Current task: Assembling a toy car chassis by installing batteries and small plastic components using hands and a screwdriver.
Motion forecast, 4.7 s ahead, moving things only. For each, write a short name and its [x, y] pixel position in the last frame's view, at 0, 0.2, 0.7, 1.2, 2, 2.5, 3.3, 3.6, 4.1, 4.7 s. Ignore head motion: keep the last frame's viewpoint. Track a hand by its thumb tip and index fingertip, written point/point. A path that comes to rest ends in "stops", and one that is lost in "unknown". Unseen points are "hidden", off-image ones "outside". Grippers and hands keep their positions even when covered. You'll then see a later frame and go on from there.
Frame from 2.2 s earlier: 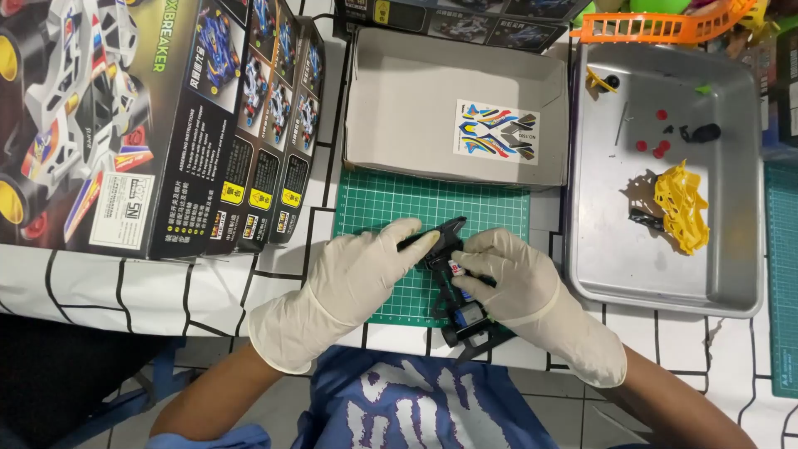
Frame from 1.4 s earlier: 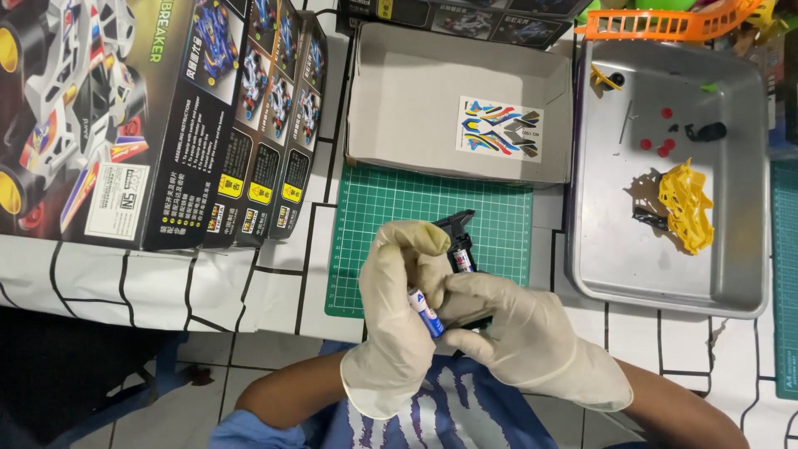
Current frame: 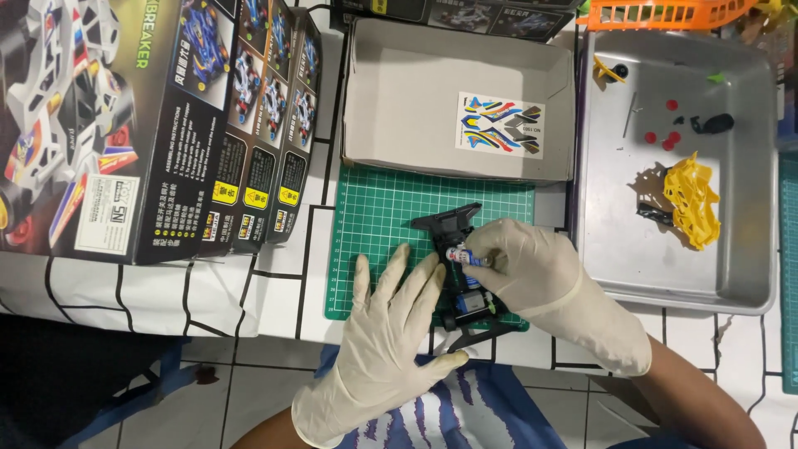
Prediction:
black toy car chassis: [464, 279] [457, 278] [452, 281] [449, 279] [444, 275] [444, 277] [445, 263] [443, 262] [439, 266] [435, 267]
blue and white AA battery: [470, 279] [470, 279] [470, 279] [470, 279] [450, 269] stops
blue and white AA battery: [468, 258] [453, 264] [481, 262] [475, 266] [463, 280] [464, 266] hidden hidden hidden [465, 252]
left hand: [471, 360]/[441, 268] [471, 360]/[435, 278] [473, 360]/[439, 276] [473, 362]/[440, 273] [467, 357]/[441, 272] [465, 357]/[438, 278] [465, 354]/[441, 272] [464, 354]/[442, 273] [463, 353]/[440, 273] [464, 346]/[445, 282]
right hand: [467, 267]/[472, 256] [465, 292]/[455, 272] [487, 242]/[477, 227] [467, 275]/[463, 257] [498, 243]/[455, 252] [466, 290]/[452, 280] [476, 296]/[454, 278] [475, 294]/[450, 278] [475, 296]/[448, 277] [492, 279]/[464, 260]

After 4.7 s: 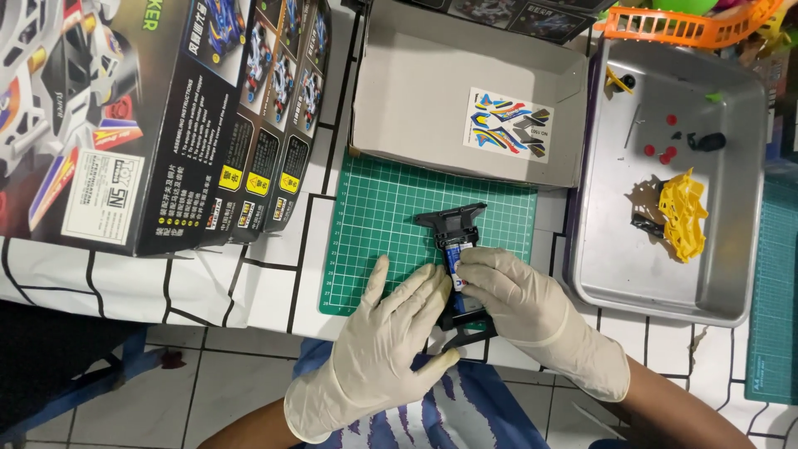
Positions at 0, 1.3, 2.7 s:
black toy car chassis: [460, 277] [463, 273] [470, 292]
blue and white AA battery: [454, 266] [460, 267] [463, 286]
blue and white AA battery: [466, 253] [470, 257] [479, 285]
left hand: [465, 349]/[448, 284] [465, 298]/[442, 257] [458, 269]/[457, 268]
right hand: [492, 283]/[464, 261] [469, 272]/[476, 251] [470, 298]/[460, 283]

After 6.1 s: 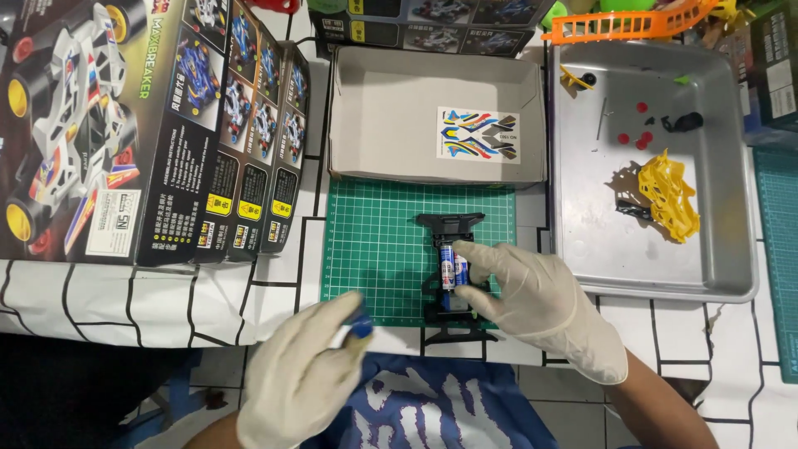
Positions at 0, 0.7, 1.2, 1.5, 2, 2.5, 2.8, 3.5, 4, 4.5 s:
black toy car chassis: [453, 277] [458, 273] [450, 264] [438, 264] [431, 266] stops
blue and white AA battery: [446, 267] [446, 267] [446, 267] [430, 262] [424, 266] stops
blue and white AA battery: [460, 268] [461, 258] [461, 258] [446, 256] [438, 258] stops
blue-handled screwdriver: [359, 324] [527, 240] [516, 265] [516, 269] [503, 259] stops
left hand: [368, 348]/[356, 340] [477, 272]/[436, 239] [467, 276]/[430, 240] [449, 271]/[416, 216] [445, 268]/[435, 246] [444, 267]/[437, 242] [443, 267]/[436, 240] [443, 267]/[437, 255] stops
right hand: [461, 284]/[461, 249] [508, 242]/[515, 225] [507, 274]/[504, 253] [507, 272]/[515, 258] [490, 262]/[489, 249] stops

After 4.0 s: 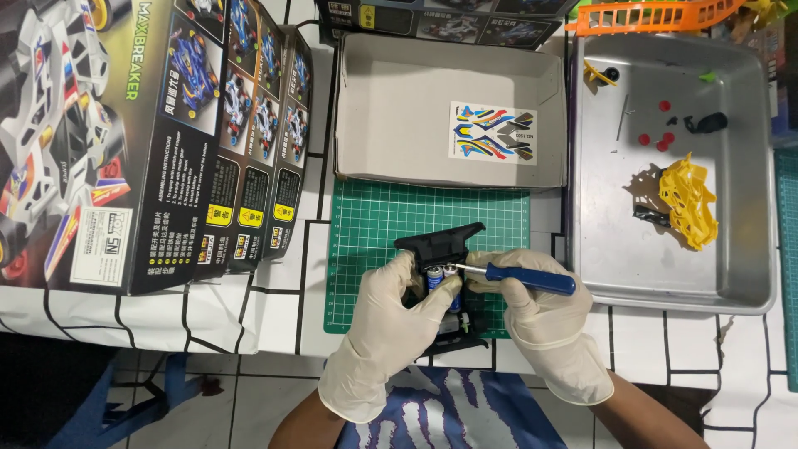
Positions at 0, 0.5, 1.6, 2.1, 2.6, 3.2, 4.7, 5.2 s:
blue and white AA battery: [435, 282] [436, 281] [435, 282] [436, 283] [436, 282] [443, 255] stops
blue and white AA battery: [453, 279] [453, 279] [452, 287] [453, 287] [453, 287] [458, 255] stops
blue-handled screwdriver: [516, 276] [516, 276] [515, 275] [515, 276] [515, 275] [540, 269] hidden hidden
left hand: [459, 283]/[450, 271] [458, 283]/[449, 273] [459, 281]/[451, 272] [458, 281]/[451, 272] [458, 282]/[452, 271] [469, 257]/[420, 262] unknown
right hand: [504, 276]/[504, 270] [504, 278]/[502, 269] [502, 277]/[503, 271] [503, 277]/[503, 271] [503, 278]/[500, 274] [520, 277]/[526, 252] [518, 284]/[517, 240] [502, 278]/[500, 237]

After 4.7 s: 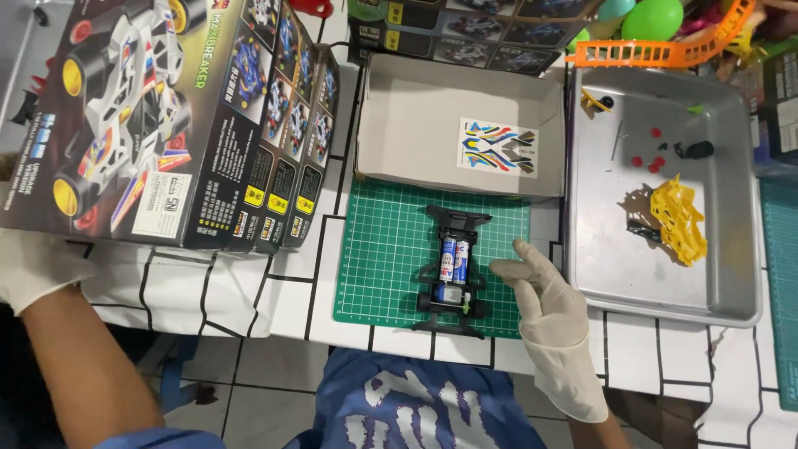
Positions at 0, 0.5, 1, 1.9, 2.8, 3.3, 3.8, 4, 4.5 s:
black toy car chassis: [453, 271] [453, 271] [453, 271] [454, 267] [454, 271] [452, 278] [455, 274] [447, 273] [443, 257]
blue and white AA battery: [446, 259] [446, 259] [446, 259] [446, 259] [448, 272] [447, 281] [471, 272] [480, 275] [446, 303]
blue and white AA battery: [460, 262] [460, 262] [460, 262] [460, 262] [461, 269] [459, 276] [492, 268] [499, 280] [467, 299]
right hand: [517, 281]/[518, 243] [502, 278]/[502, 241] [494, 280]/[487, 252] [474, 314]/[479, 291] [465, 275]/[469, 250] [453, 278]/[454, 255] [474, 278]/[491, 251] [489, 279]/[502, 263] [469, 310]/[473, 282]

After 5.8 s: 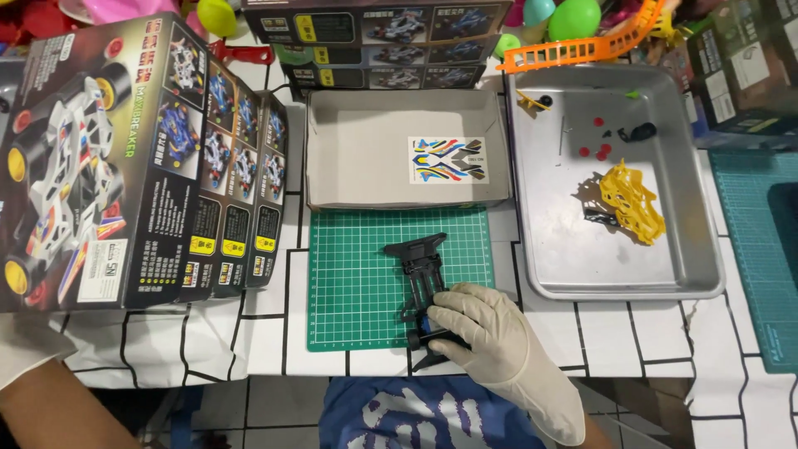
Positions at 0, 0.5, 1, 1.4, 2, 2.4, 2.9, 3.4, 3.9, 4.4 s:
yellow toy car body shell: [632, 202] [632, 202] [624, 190] [627, 239] [627, 260] stops
small black plastic clip: hidden hidden hidden [620, 192] [628, 191] [634, 208] [633, 208] [633, 208] hidden hidden
rounded black plastic cover: [636, 135] [636, 135] [636, 135] [636, 135] [636, 135] [636, 135] [636, 135] [633, 139] [619, 197] hidden
right hand: [429, 339]/[432, 311] [554, 309]/[549, 280] [615, 225]/[644, 185] [638, 268]/[628, 217] [621, 204]/[619, 195] [634, 223]/[635, 223] [638, 165]/[630, 158] [661, 157]/[650, 162] [606, 215]/[601, 203] [582, 210]/[598, 213]

